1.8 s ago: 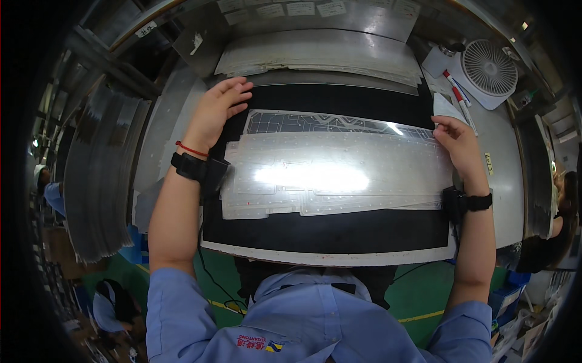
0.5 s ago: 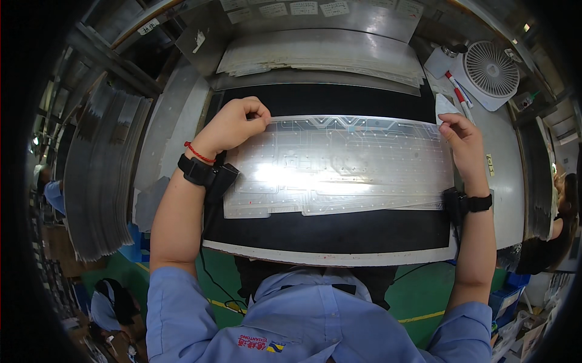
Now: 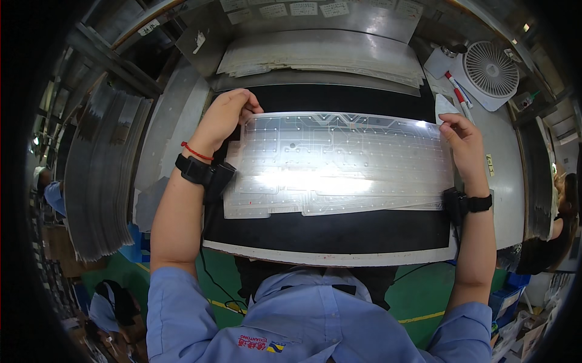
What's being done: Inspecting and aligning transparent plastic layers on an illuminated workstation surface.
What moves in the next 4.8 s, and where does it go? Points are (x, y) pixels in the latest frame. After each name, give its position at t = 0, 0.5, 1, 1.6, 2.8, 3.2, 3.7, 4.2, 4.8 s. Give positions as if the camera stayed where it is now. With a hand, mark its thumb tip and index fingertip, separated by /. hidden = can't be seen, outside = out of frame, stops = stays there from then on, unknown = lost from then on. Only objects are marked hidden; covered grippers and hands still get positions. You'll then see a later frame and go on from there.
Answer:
transparent keyboard circuit sheet: (344, 150) (344, 144) (343, 141) (341, 143) (341, 145) (344, 144) (344, 144) (344, 143) (346, 137)
left hand: (249, 93)/(257, 106) (253, 97)/(259, 100) (240, 86)/(246, 85) (260, 97)/(264, 104) (270, 105)/(266, 116) (254, 91)/(258, 98) (264, 105)/(266, 104) (262, 104)/(264, 102) (258, 94)/(263, 94)

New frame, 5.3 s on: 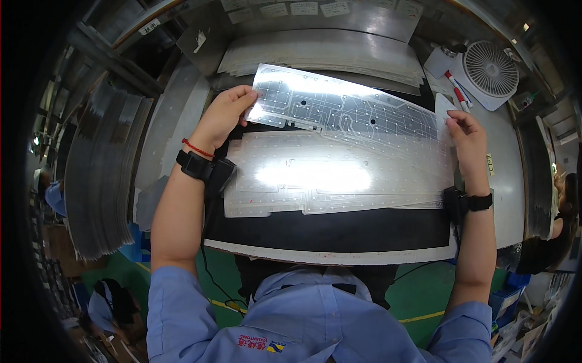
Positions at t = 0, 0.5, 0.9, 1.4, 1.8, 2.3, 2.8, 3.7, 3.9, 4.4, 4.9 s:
transparent keyboard circuit sheet: (350, 113) (343, 101) (324, 51) stops
left hand: (255, 93)/(263, 98) (239, 83)/(249, 86) (230, 74)/(239, 72) (284, 167)/(282, 156) (285, 162)/(282, 152) (286, 162)/(281, 152) (286, 161)/(282, 151) (284, 161)/(281, 148) (285, 159)/(282, 146) (273, 126)/(279, 139) (308, 220)/(312, 219)
right hand: (449, 121)/(447, 114) (452, 116)/(447, 109) (433, 135)/(432, 124) (430, 142)/(428, 137) stops

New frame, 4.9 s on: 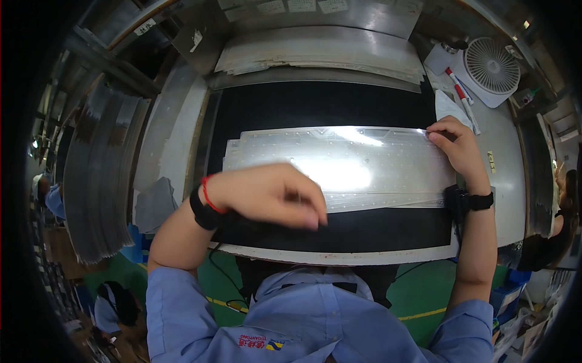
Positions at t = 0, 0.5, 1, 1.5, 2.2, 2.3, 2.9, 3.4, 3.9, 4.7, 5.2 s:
transparent keyboard circuit sheet: (343, 162) (344, 160) (349, 131) (341, 83) (341, 81) (341, 81) (325, 48) stops
left hand: (308, 222)/(313, 220) (283, 145)/(286, 115) (259, 93)/(267, 98) (236, 80)/(245, 81) (235, 78)/(245, 79) (234, 78)/(245, 78) (222, 71)/(233, 69) (251, 89)/(260, 86) (288, 163)/(285, 156) stops
right hand: (432, 136)/(431, 132) (435, 132)/(434, 128) (443, 123)/(441, 120) (453, 112)/(453, 101) (452, 115)/(451, 106) (452, 116)/(451, 107) (450, 115)/(444, 113) (434, 137)/(433, 134) (435, 130)/(433, 127) unknown

